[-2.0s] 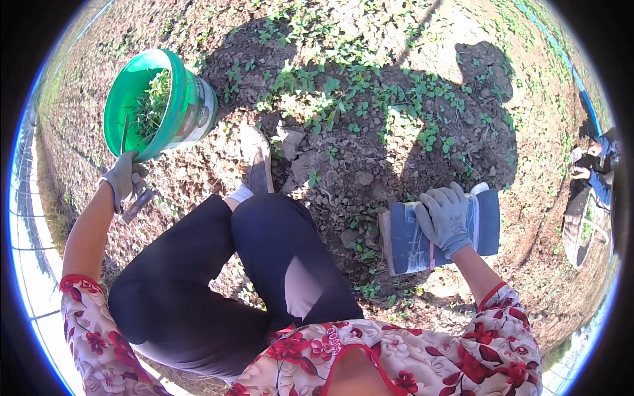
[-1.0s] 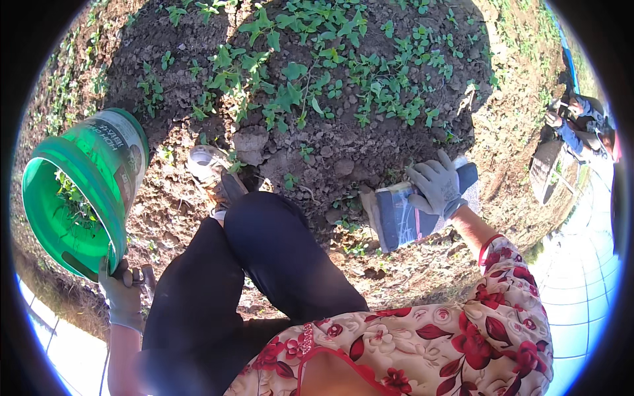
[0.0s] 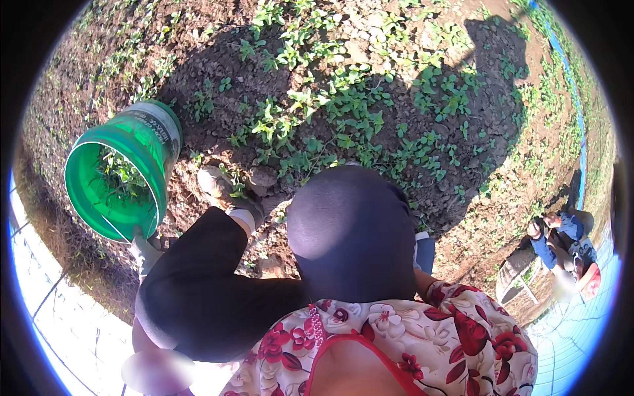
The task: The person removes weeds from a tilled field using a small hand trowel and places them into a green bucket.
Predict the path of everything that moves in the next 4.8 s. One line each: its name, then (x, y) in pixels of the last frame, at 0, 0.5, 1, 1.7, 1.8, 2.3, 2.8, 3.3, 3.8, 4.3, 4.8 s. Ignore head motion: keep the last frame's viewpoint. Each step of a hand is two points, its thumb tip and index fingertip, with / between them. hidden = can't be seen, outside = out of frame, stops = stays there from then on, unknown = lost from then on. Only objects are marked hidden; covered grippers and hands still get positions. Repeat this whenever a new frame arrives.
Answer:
small hand trowel: (130, 244) (134, 251) (130, 238) (204, 148) (197, 158) (248, 159) (256, 192) (256, 177) (263, 168) (261, 162) (254, 157)
small wooden stool with blue padded seat: (424, 253) (357, 304) (328, 270) (299, 276) stops
bunch of leafy weeds: hidden hidden hidden hidden hidden hidden hidden hidden (248, 126) (258, 119) (260, 118)
left hand: (137, 230)/(148, 231) (157, 257)/(169, 259) (158, 259)/(169, 257) (174, 127)/(187, 119) (182, 124)/(193, 116) (244, 173)/(260, 170) (238, 166)/(237, 163) (240, 165)/(236, 164) (241, 140)/(226, 115) (265, 130)/(252, 121) (259, 131)/(259, 118)
right hand: (383, 244)/(386, 236) (348, 278)/(351, 271) (344, 240)/(346, 232) (236, 208)/(187, 159) (232, 198)/(193, 151) (271, 156)/(270, 150) (268, 193)/(269, 189) (254, 179)/(260, 172) (269, 187)/(274, 177) (269, 180)/(273, 166) (259, 175)/(266, 166)

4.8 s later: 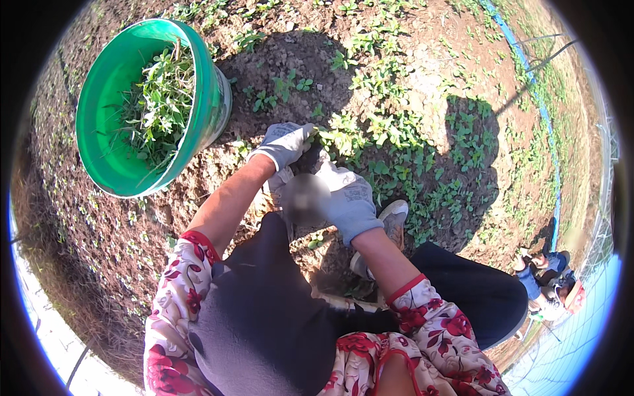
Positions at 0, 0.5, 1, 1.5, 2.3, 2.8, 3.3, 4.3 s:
small hand trowel: (315, 163) (329, 175) (330, 168) (342, 148) (347, 141) (298, 124) (322, 121) (387, 179)
bunch of leafy weeds: (317, 132) (312, 133) (308, 108) (318, 114) (284, 88) (296, 84) (286, 71) (356, 127)
left hand: (308, 146)/(310, 134) (308, 138)/(303, 133) (300, 116)/(302, 102) (322, 131)/(324, 117) (285, 95)/(279, 96) (291, 89)/(286, 87) (287, 79)/(279, 77) (359, 162)/(362, 124)
right hand: (318, 183)/(323, 177) (328, 175)/(328, 168) (334, 184)/(339, 179) (345, 167)/(349, 153) (356, 155)/(361, 157) (303, 129)/(303, 126) (326, 129)/(324, 127) (392, 194)/(394, 191)

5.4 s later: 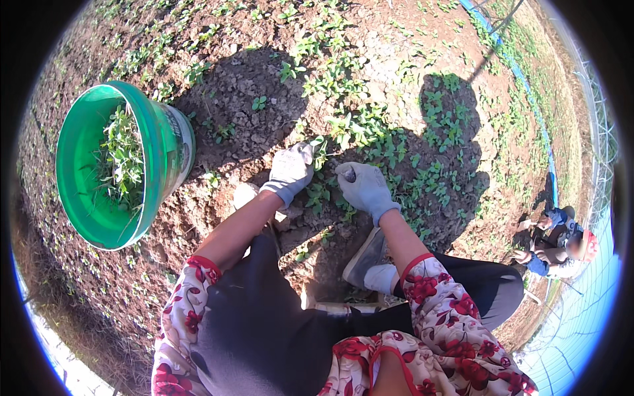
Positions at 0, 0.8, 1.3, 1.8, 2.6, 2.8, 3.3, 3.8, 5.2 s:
small hand trowel: (347, 173) (337, 176) (346, 175) (336, 180) (327, 173) (331, 170) (347, 173) (333, 172) (330, 192)
bunch of leafy weeds: (317, 148) (311, 152) (297, 136) (316, 158) (309, 147) (295, 128) (273, 101) (302, 131) (301, 176)
left hand: (309, 153)/(306, 150) (300, 159)/(300, 151) (298, 146)/(294, 137) (310, 169)/(314, 151) (301, 153)/(301, 142) (294, 129)/(298, 127) (285, 104)/(286, 103) (308, 139)/(294, 132) (293, 182)/(287, 180)
right hand: (340, 176)/(341, 173) (332, 179)/(332, 173) (346, 184)/(353, 184) (337, 193)/(341, 196) (323, 177)/(323, 174) (322, 173)/(321, 171) (350, 181)/(354, 182) (323, 172)/(323, 176) (337, 209)/(342, 207)

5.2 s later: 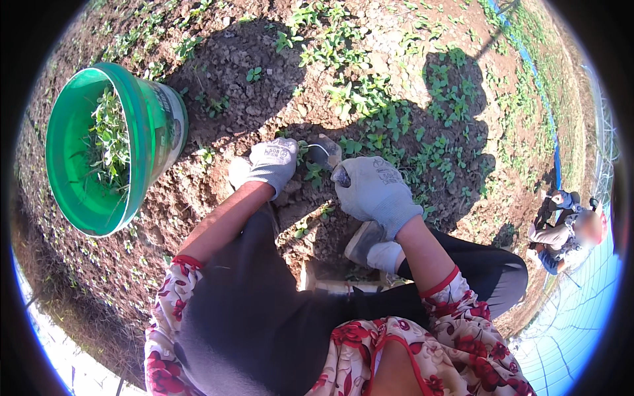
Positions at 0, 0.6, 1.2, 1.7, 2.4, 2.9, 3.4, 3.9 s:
small hand trowel: (333, 164) (311, 176) (319, 171) (327, 170) (370, 189) (352, 187) (363, 186) (350, 180)
bunch of leafy weeds: (302, 148) (300, 149) (289, 139) (286, 135) (311, 132) (324, 146) (320, 139) (305, 129)
left hand: (294, 154)/(287, 152) (288, 155)/(288, 152) (287, 149)/(283, 146) (289, 149)/(285, 145) (306, 147)/(306, 125) (311, 151)/(313, 146) (310, 148)/(309, 142) (310, 135)/(300, 127)
right hand: (340, 182)/(345, 180) (311, 180)/(312, 176) (320, 190)/(317, 185) (321, 172)/(318, 166) (374, 216)/(378, 207) (348, 211)/(353, 205) (359, 190)/(353, 180) (351, 187)/(349, 182)

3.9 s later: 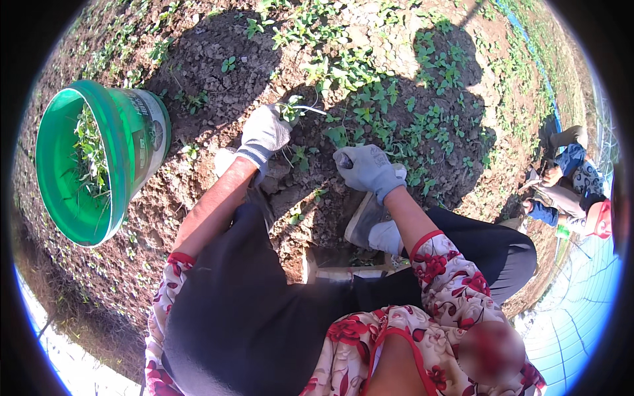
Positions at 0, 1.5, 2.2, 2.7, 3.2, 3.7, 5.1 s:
small hand trowel: (343, 159) (382, 167) (386, 145) (383, 141) (349, 145) (347, 142) (352, 143)
bunch of leafy weeds: (291, 112) (294, 117) (344, 144) (332, 130) (316, 128) (308, 122) (304, 108)
left hand: (296, 117)/(286, 111) (272, 123)/(284, 92) (331, 148)/(336, 143) (321, 142)/(331, 127) (298, 142)/(312, 138) (307, 124)/(318, 126) (307, 116)/(305, 104)
right hand: (344, 166)/(343, 161) (390, 179)/(406, 177) (401, 170)/(405, 161) (396, 169)/(394, 163) (367, 152)/(359, 148) stops

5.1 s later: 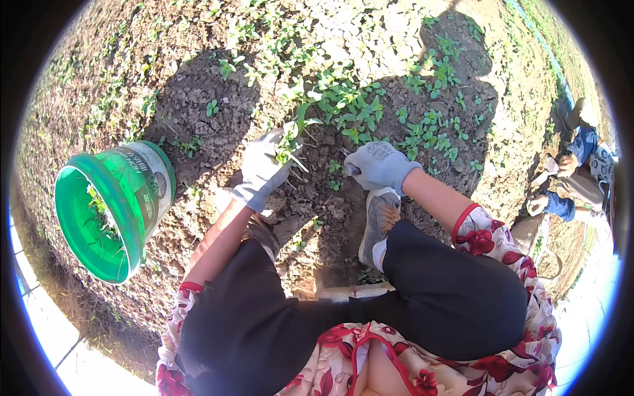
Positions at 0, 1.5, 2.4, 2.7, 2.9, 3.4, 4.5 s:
small hand trowel: (349, 164) (454, 207) (452, 211) (447, 201) (438, 198) (430, 179) (421, 168)
bunch of leafy weeds: (289, 141) (109, 286) hidden hidden hidden hidden hidden
small clump of leafy weeds: hidden hidden hidden hidden hidden (393, 182) (372, 177)
left hand: (295, 146)/(292, 134) (50, 197)/(49, 151) (423, 176)/(400, 151) (407, 176)/(397, 164) (402, 169)/(390, 164) (397, 166)/(390, 160) (388, 164)/(383, 163)
right hand: (362, 174)/(356, 171) (455, 224)/(454, 217) (448, 233)/(448, 230) (443, 229)/(444, 227) (433, 227)/(432, 224) (438, 192)/(436, 185) (412, 195)/(411, 192)

